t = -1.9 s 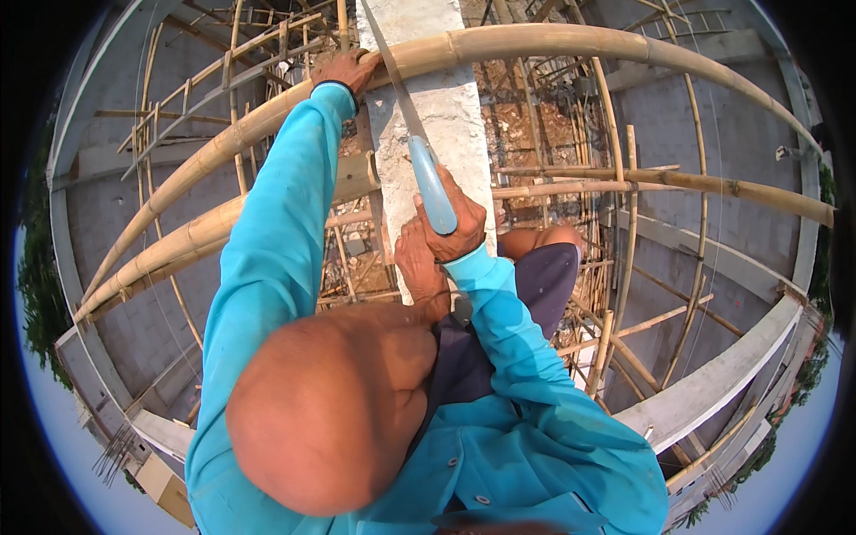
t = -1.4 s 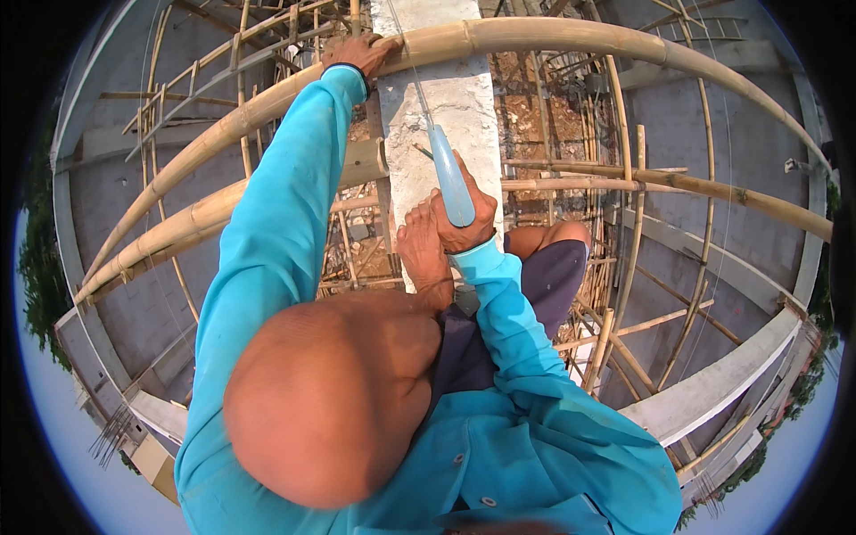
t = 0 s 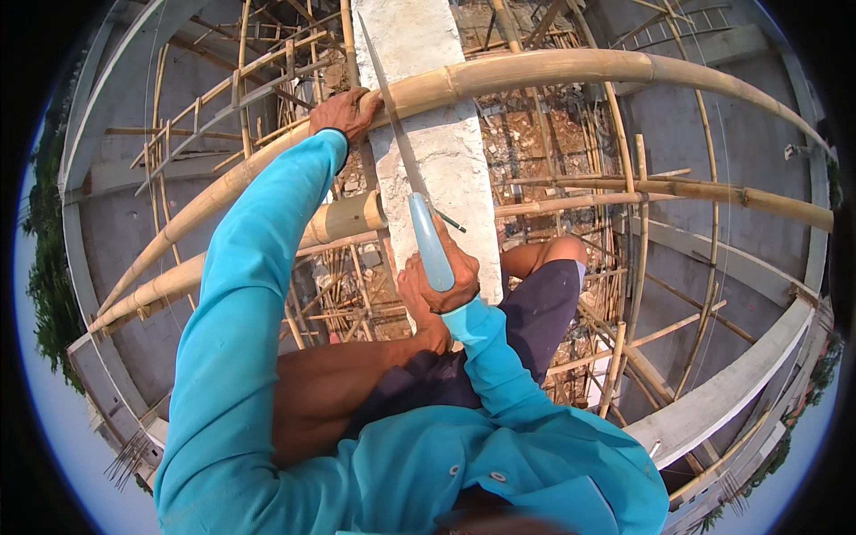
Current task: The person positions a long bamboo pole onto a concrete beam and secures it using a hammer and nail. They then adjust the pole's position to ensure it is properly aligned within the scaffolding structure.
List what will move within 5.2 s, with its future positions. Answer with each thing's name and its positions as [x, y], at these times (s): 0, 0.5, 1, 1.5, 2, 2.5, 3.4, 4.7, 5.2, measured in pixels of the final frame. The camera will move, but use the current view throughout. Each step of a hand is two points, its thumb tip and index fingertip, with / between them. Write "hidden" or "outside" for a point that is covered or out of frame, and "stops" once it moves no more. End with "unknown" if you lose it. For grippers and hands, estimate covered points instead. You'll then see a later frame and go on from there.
hand saw with light blue handle: [417, 195] [415, 168] [429, 195] [416, 161] [430, 169] [417, 169] [423, 196] [435, 201] [418, 131]
left hand: [382, 98]/[364, 94] [384, 96]/[366, 91] [391, 96]/[369, 87] [391, 95]/[368, 86] [395, 96]/[372, 87] [389, 95]/[370, 88] [387, 96]/[367, 91] [365, 85]/[355, 100] [370, 90]/[364, 107]
right hand: [420, 263]/[436, 213] [424, 240]/[440, 197] [433, 249]/[445, 206] [429, 236]/[441, 188] [433, 231]/[441, 210] [428, 239]/[441, 192] [425, 247]/[442, 202] [434, 241]/[446, 202] [431, 209]/[434, 202]

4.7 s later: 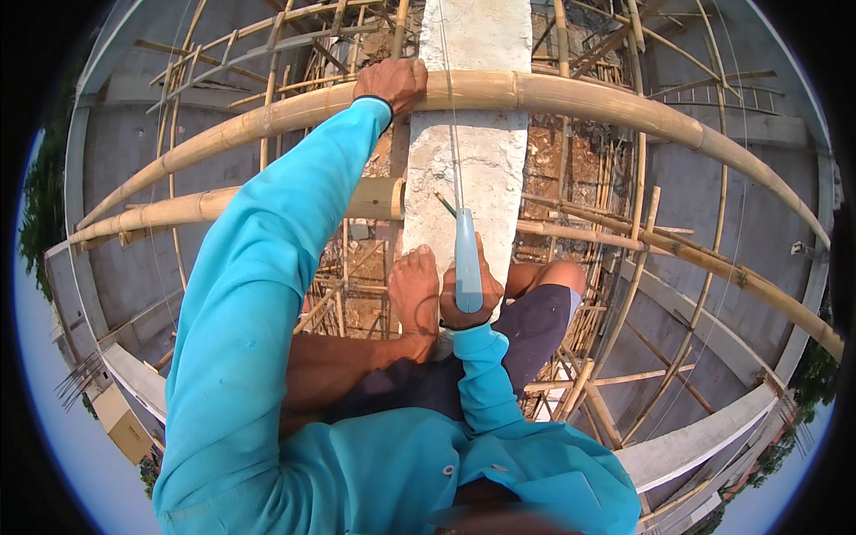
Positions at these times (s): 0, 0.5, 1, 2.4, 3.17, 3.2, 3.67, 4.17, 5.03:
hand saw with light blue handle: [463, 211] [466, 132] [459, 232] [461, 111] [466, 207] [461, 178] [461, 141] [474, 230] [465, 166]
left hand: [422, 65]/[404, 76] [426, 71]/[412, 87] [415, 62]/[400, 74] [403, 99]/[411, 64] [378, 103]/[382, 75] stops
right hand: [449, 251]/[475, 217] [454, 216]/[458, 209] [447, 258]/[474, 227] [450, 178]/[479, 137] [449, 263]/[478, 226] [447, 242]/[476, 202] [449, 214]/[473, 174] [462, 260]/[475, 240] [450, 254]/[474, 218]

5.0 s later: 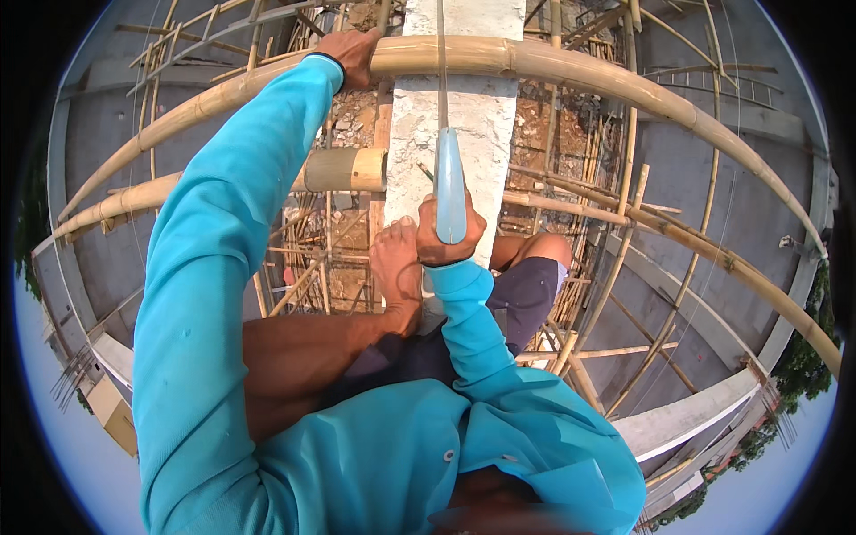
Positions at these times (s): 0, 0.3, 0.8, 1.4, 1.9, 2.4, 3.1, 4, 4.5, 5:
hand saw with light blue handle: [447, 131] [447, 112] [452, 218] [441, 163] [452, 167] [447, 83] [437, 87] [449, 217] [441, 90] [443, 230]
right hand: [433, 222]/[457, 184] [431, 183]/[459, 142] [436, 224]/[459, 190] [430, 215]/[455, 176] [434, 210]/[463, 168] [424, 163]/[458, 119] [420, 165]/[453, 119] [439, 267]/[462, 234] [426, 165]/[454, 123] [419, 210]/[447, 174]

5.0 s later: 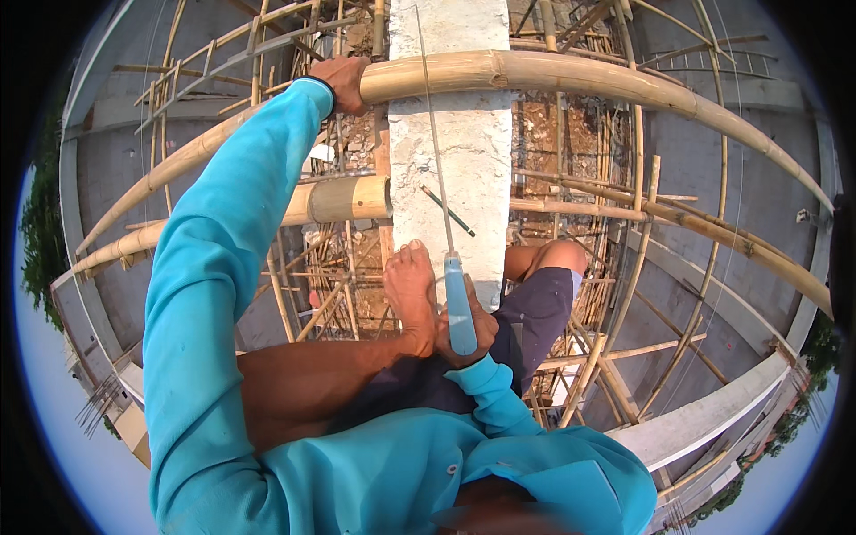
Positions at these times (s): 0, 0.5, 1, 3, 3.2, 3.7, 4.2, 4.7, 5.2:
hand saw with light blue handle: [452, 255] [440, 106] [441, 131] [435, 185] [447, 224] [423, 119] [453, 255] [432, 129] [454, 233]
right hand: [427, 237]/[452, 199] [427, 185]/[458, 137] [427, 199]/[455, 153] [421, 213]/[457, 164] [432, 259]/[466, 213] [416, 193]/[449, 144] [447, 284]/[487, 246] [418, 202]/[451, 156] [446, 266]/[472, 229]

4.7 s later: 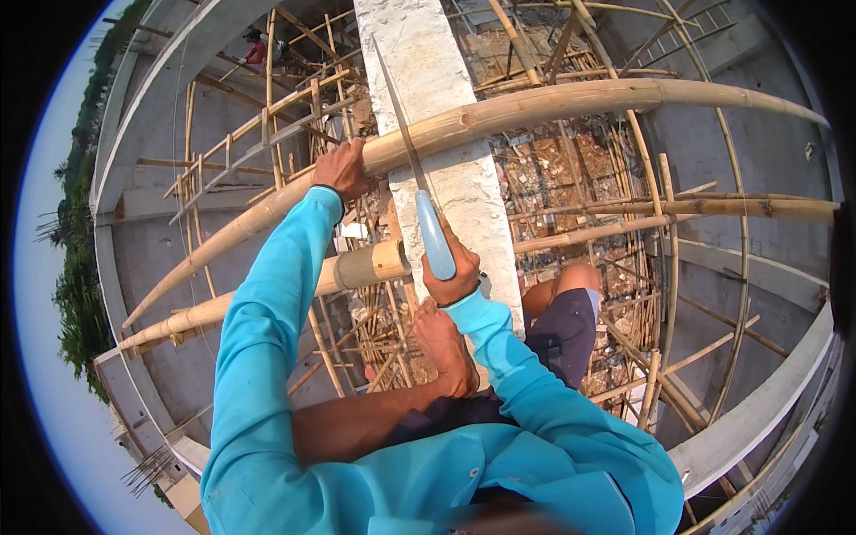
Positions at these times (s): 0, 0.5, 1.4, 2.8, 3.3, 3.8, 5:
hand saw with light blue handle: [423, 193] [460, 278] [414, 165] [428, 188] [461, 278] [429, 180] [450, 235]
right hand: [427, 258]/[443, 212] [461, 308]/[474, 270] [417, 235]/[437, 190] [431, 262]/[451, 216] [452, 281]/[470, 236] [433, 247]/[448, 204] [451, 293]/[468, 251]

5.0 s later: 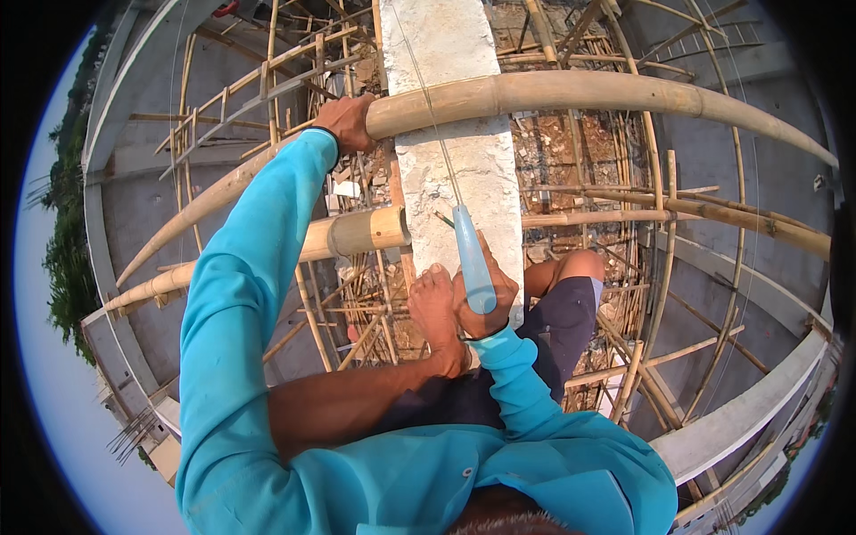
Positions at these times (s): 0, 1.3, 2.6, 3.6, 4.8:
hand saw with light blue handle: [460, 207] [434, 194] [437, 151] [445, 169] [465, 173]
right hand: [455, 269]/[478, 227] [428, 265]/[453, 216] [433, 226]/[461, 177] [442, 236]/[461, 193] [468, 228]/[469, 226]

